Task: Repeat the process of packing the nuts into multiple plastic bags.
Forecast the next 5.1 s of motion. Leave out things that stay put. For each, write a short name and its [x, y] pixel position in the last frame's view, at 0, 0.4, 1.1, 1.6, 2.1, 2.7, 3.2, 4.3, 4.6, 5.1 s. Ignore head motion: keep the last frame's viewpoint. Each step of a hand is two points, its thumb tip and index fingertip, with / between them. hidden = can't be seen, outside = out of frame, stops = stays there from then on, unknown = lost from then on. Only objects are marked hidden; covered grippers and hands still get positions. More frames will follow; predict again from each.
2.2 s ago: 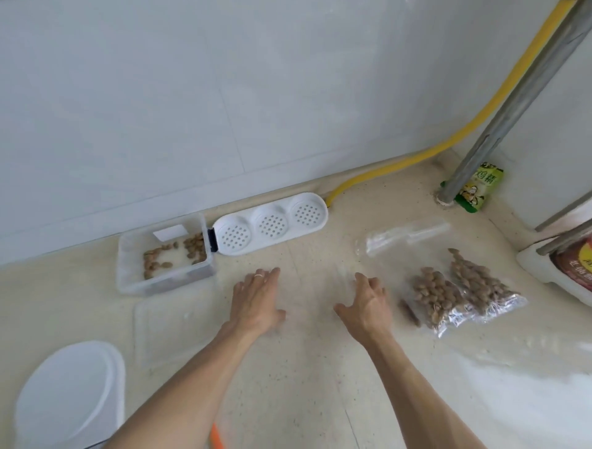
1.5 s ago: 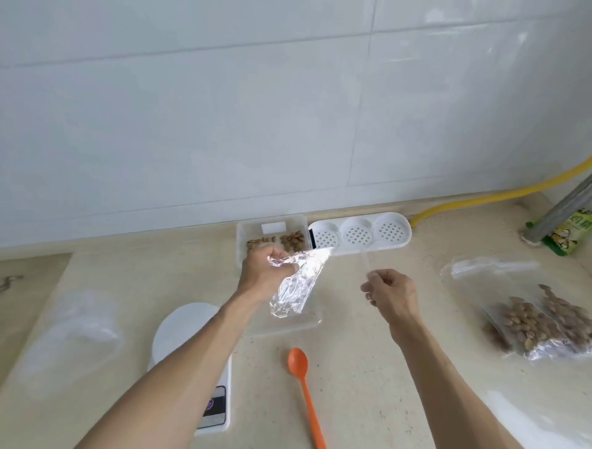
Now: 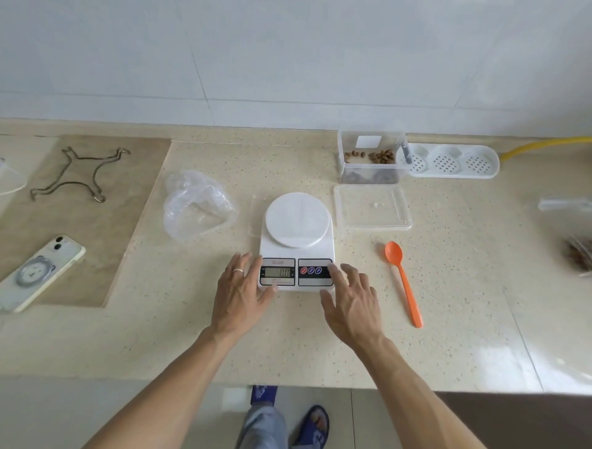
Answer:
orange plastic spoon: [404, 280] [404, 280] [404, 280] [402, 277] [384, 236] [350, 182] [368, 139] [373, 130] [375, 134] [413, 139]
clear zip bag for nuts: [291, 218] [291, 218] [291, 218] [291, 218] [291, 218] [302, 203] [318, 167] [337, 144] [329, 138] [327, 137]
left hand: [273, 288]/[258, 260] [278, 286]/[257, 254] [283, 285]/[267, 250] [343, 275]/[341, 241] [311, 226]/[306, 201] [308, 180]/[308, 178] [334, 141]/[333, 158] [349, 166]/[349, 116] [345, 158]/[337, 114] [345, 153]/[333, 122]
right hand: [324, 288]/[331, 262] [317, 294]/[321, 265] [325, 291]/[334, 263] [412, 298]/[419, 308] [384, 250]/[381, 246] [335, 203]/[333, 199] [357, 164]/[357, 164] [352, 145]/[353, 150] [376, 139]/[366, 147] [428, 132]/[430, 125]

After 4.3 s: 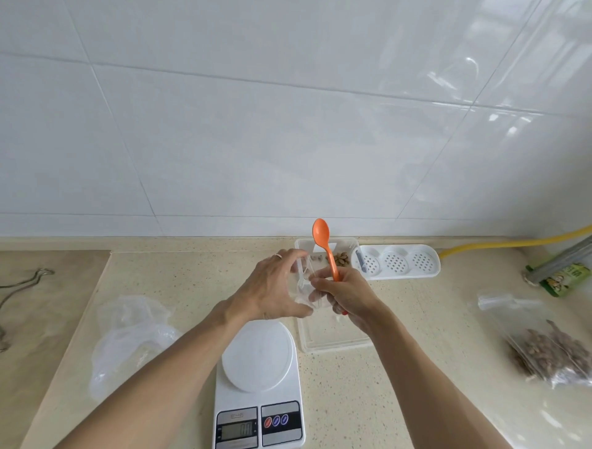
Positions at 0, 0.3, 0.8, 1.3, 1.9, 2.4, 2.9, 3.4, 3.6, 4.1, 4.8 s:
orange plastic spoon: [331, 259] [333, 258] [368, 254] [360, 266] [343, 269] [364, 244] [357, 247] [352, 238] [349, 234] [343, 228] [340, 266]
clear zip bag for nuts: [298, 285] [289, 275] [286, 261] [289, 261] [281, 258] [301, 251] [314, 249] [310, 251] [311, 250] [307, 252] [294, 258]
left hand: [311, 308]/[308, 252] [306, 294]/[296, 245] [305, 279]/[290, 240] [306, 277]/[293, 237] [298, 274]/[286, 235] [314, 268]/[306, 228] [333, 264]/[318, 226] [326, 265]/[317, 228] [324, 261]/[317, 226] [314, 261]/[304, 225] [303, 276]/[293, 237]
right hand: [312, 281]/[313, 282] [334, 269]/[326, 276] [380, 255]/[382, 248] [376, 260]/[370, 258] [360, 274]/[357, 267] [387, 249]/[383, 243] [381, 252]/[377, 245] [375, 236]/[370, 232] [367, 230]/[360, 228] [361, 230]/[354, 229] [358, 270]/[350, 268]

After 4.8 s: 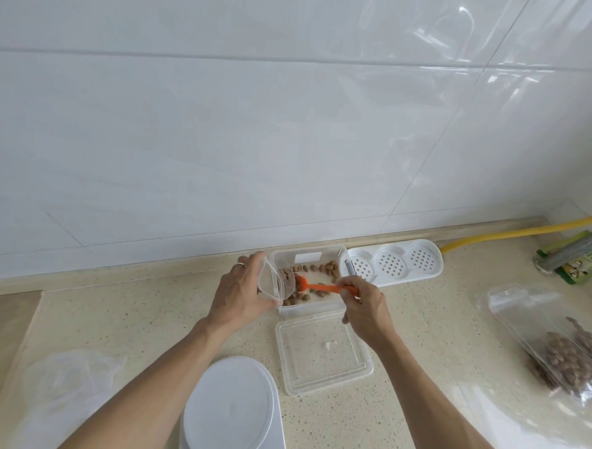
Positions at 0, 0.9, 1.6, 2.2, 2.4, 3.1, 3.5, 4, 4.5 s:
orange plastic spoon: [325, 288] [338, 262] [358, 274] [319, 296] [324, 288] [306, 265] [319, 252] [341, 275] [316, 289]
clear zip bag for nuts: [268, 282] [280, 273] [269, 281] [265, 283] [270, 282] [277, 276] [272, 270] [264, 282] [265, 281]
left hand: [281, 303]/[265, 254] [294, 290]/[273, 248] [282, 296]/[265, 252] [282, 299]/[262, 259] [284, 298]/[263, 256] [291, 284]/[271, 247] [290, 283]/[263, 244] [279, 295]/[259, 255] [280, 295]/[257, 255]
right hand: [347, 289]/[337, 288] [366, 260]/[356, 256] [373, 267]/[364, 268] [343, 289]/[335, 287] [350, 288]/[343, 282] [327, 257]/[315, 261] [345, 249]/[333, 249] [357, 274]/[348, 275] [341, 278]/[330, 281]

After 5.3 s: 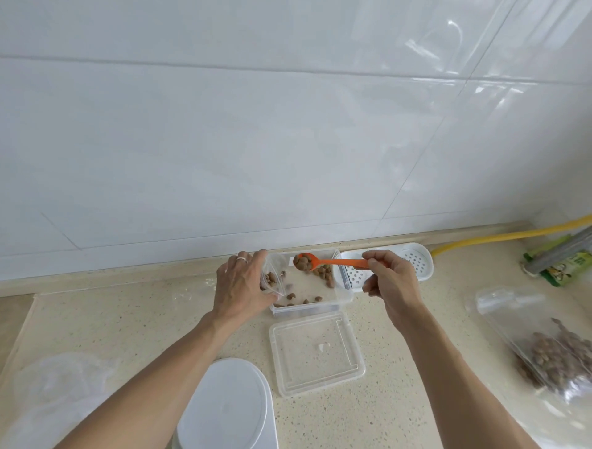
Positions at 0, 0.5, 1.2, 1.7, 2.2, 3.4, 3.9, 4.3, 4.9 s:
orange plastic spoon: [336, 262] [326, 264] [416, 446] outside outside stops
clear zip bag for nuts: [272, 279] [281, 269] [357, 386] [355, 438] [374, 425] [309, 413] [261, 401] [228, 397] [219, 403]
left hand: [278, 293]/[266, 257] [294, 285]/[270, 244] [383, 433]/[353, 353] outside/[355, 399] outside/[372, 382] [313, 369]/[322, 387] [245, 402]/[245, 395] [224, 381]/[218, 358] [180, 448]/[175, 399]
right hand: [372, 265]/[362, 259] [354, 256]/[338, 258] outside/[440, 446] outside outside [331, 420]/[341, 388] [340, 372]/[335, 377] [303, 384]/[303, 395] [258, 392]/[276, 351]

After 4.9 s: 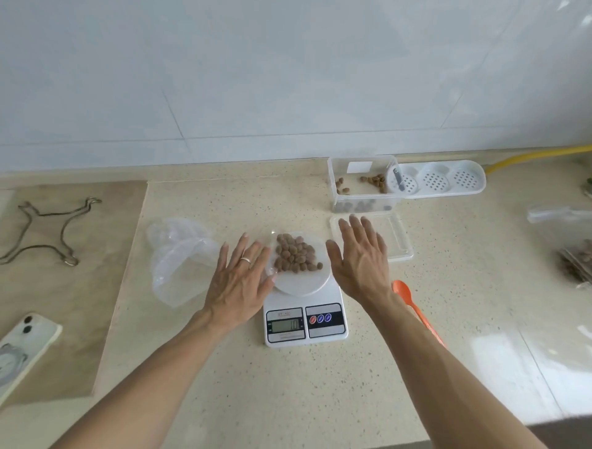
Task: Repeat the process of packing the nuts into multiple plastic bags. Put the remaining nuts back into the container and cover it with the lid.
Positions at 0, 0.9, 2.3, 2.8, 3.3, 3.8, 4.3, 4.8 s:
clear zip bag for nuts: [296, 255] [296, 255] [336, 214] [345, 223] [356, 225] [403, 222] [536, 221] [538, 251]
left hand: [272, 273]/[262, 250] [276, 284]/[264, 250] [346, 169]/[342, 181] [362, 163]/[361, 175] [390, 175]/[379, 192] [459, 160]/[458, 177] outside [580, 203]/[580, 209]
right hand: [331, 239]/[342, 218] [323, 245]/[337, 221] [383, 205]/[374, 218] [400, 184]/[396, 204] [405, 185]/[408, 206] [485, 181]/[490, 178] outside outside

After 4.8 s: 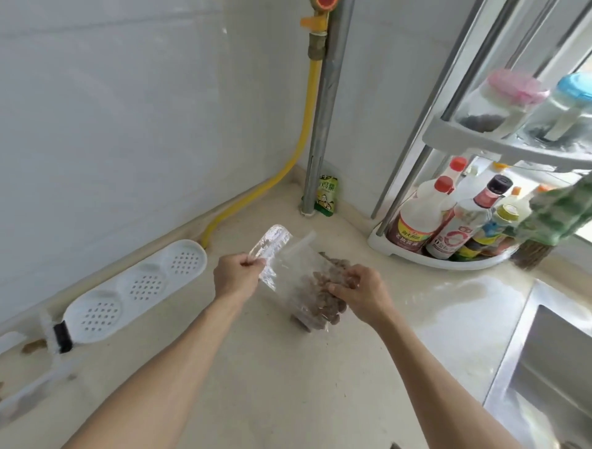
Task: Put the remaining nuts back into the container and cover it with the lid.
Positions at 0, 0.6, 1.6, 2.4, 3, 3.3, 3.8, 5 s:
clear zip bag for nuts: [301, 282] [297, 288] [326, 264] stops
left hand: [264, 260]/[261, 272] [265, 258]/[243, 254] outside outside outside [9, 383]/outside [14, 384]/outside outside
right hand: [328, 287]/[337, 278] [319, 280]/[329, 272] [76, 421]/[94, 423] [27, 345]/[11, 358] [39, 339]/[54, 314] [52, 328]/[48, 338] [38, 335]/[51, 340] outside

